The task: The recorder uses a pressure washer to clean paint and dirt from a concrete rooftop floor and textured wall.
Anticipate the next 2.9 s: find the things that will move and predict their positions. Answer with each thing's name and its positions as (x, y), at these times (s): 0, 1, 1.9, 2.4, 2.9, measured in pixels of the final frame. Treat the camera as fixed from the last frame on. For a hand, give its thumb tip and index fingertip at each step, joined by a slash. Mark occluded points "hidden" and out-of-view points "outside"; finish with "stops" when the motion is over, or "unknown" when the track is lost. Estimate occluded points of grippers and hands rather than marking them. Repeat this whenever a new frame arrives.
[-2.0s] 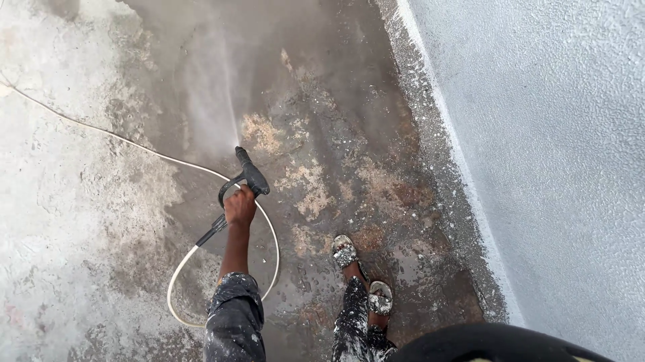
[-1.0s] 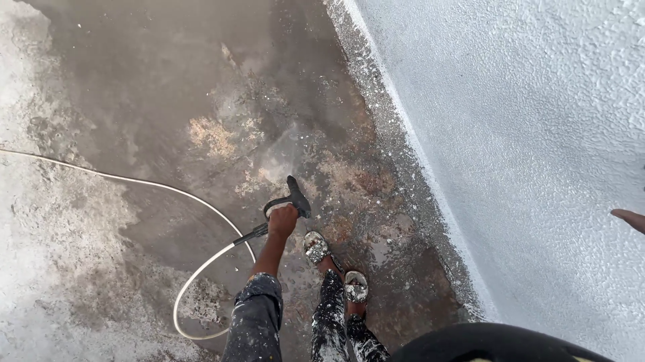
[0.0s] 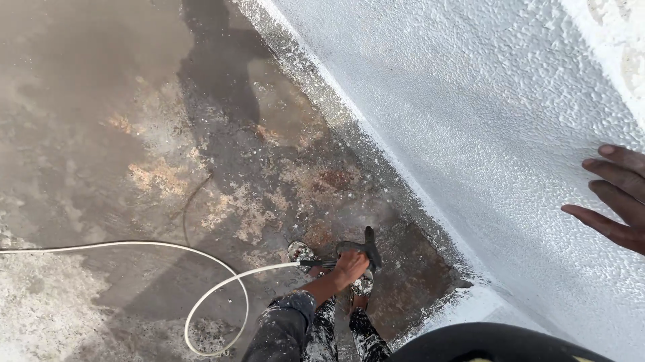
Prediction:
black pressure washer gun with white hose: (369, 251) (241, 119) (225, 115) (330, 161) (314, 81)
left hand: (358, 262)/(359, 259) (236, 138)/(233, 139) (230, 141)/(217, 137) (343, 185)/(336, 182) (325, 112)/(317, 111)
right hand: (606, 202)/(581, 194) (571, 211)/(565, 187) (569, 221)/(562, 191) outside/(621, 177) (541, 36)/outside

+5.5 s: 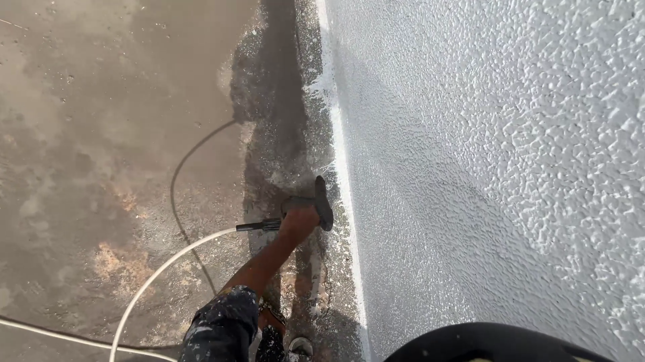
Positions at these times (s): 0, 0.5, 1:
black pressure washer gun with white hose: (321, 207) (279, 134) (299, 230)
left hand: (307, 222)/(304, 221) (268, 154)/(265, 154) (287, 258)/(281, 253)

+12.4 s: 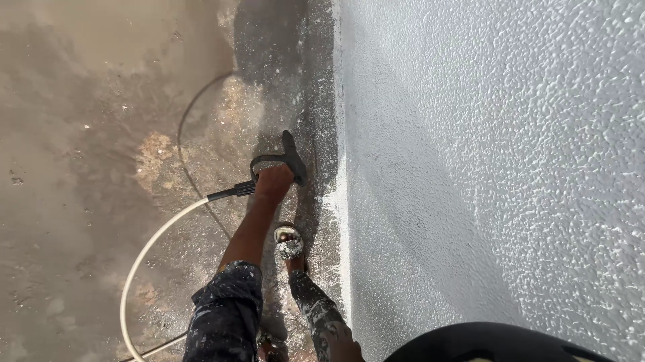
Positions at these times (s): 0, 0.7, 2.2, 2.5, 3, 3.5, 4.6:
black pressure washer gun with white hose: (290, 161) (311, 345) (257, 307) (230, 361) outside (154, 331) outside
left hand: (285, 178)/(282, 178) (305, 359)/outside (252, 323)/(250, 324) outside outside (164, 353)/(155, 349) outside

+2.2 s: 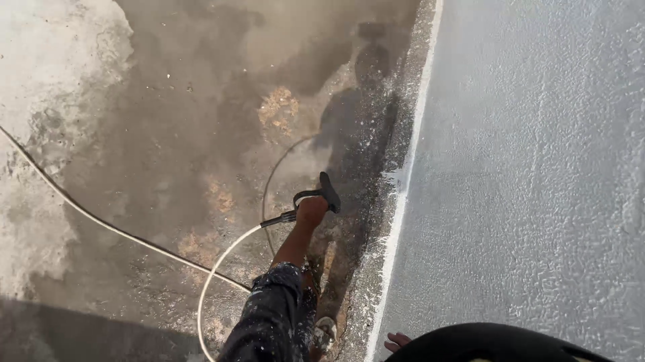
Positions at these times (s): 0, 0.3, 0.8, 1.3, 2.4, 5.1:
black pressure washer gun with white hose: (328, 194) (283, 248) (241, 209) (251, 177) (239, 184) (168, 259)
left hand: (319, 206)/(317, 208) (278, 259)/(275, 255) (239, 227)/(235, 227) (251, 196)/(245, 192) (251, 203)/(239, 201) outside/(105, 359)
right hand: (376, 349)/(382, 334) (365, 320)/(370, 308) (355, 257)/(354, 245) (342, 206)/(340, 204) (243, 199)/(247, 203) (173, 257)/(171, 273)

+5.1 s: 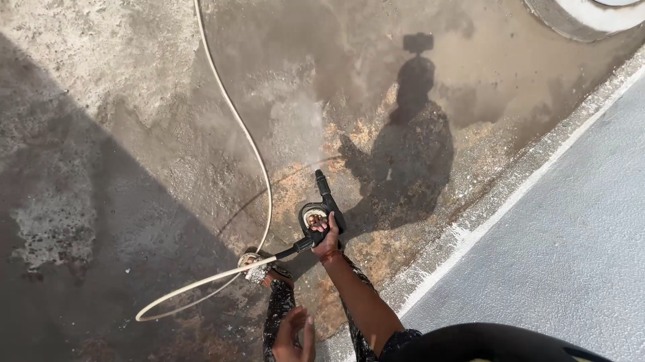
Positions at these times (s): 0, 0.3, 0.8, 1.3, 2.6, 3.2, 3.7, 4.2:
black pressure washer gun with white hose: (329, 209) (334, 254) (351, 264) (353, 253) (400, 209) (391, 215) (403, 237) (400, 232)
left hand: (304, 299)/(299, 289) (318, 219)/(315, 227) (337, 217)/(340, 221) (345, 210)/(344, 218) (314, 247)/(303, 257) (296, 286)/(290, 294) (348, 221)/(345, 226) (308, 290)/(309, 282)
right hand: (334, 211)/(327, 224) (337, 261)/(329, 274) (353, 266)/(346, 278) (356, 260)/(350, 274) (400, 215)/(393, 225) (390, 221)/(385, 234) (399, 240)/(392, 249) (401, 237)/(396, 246)

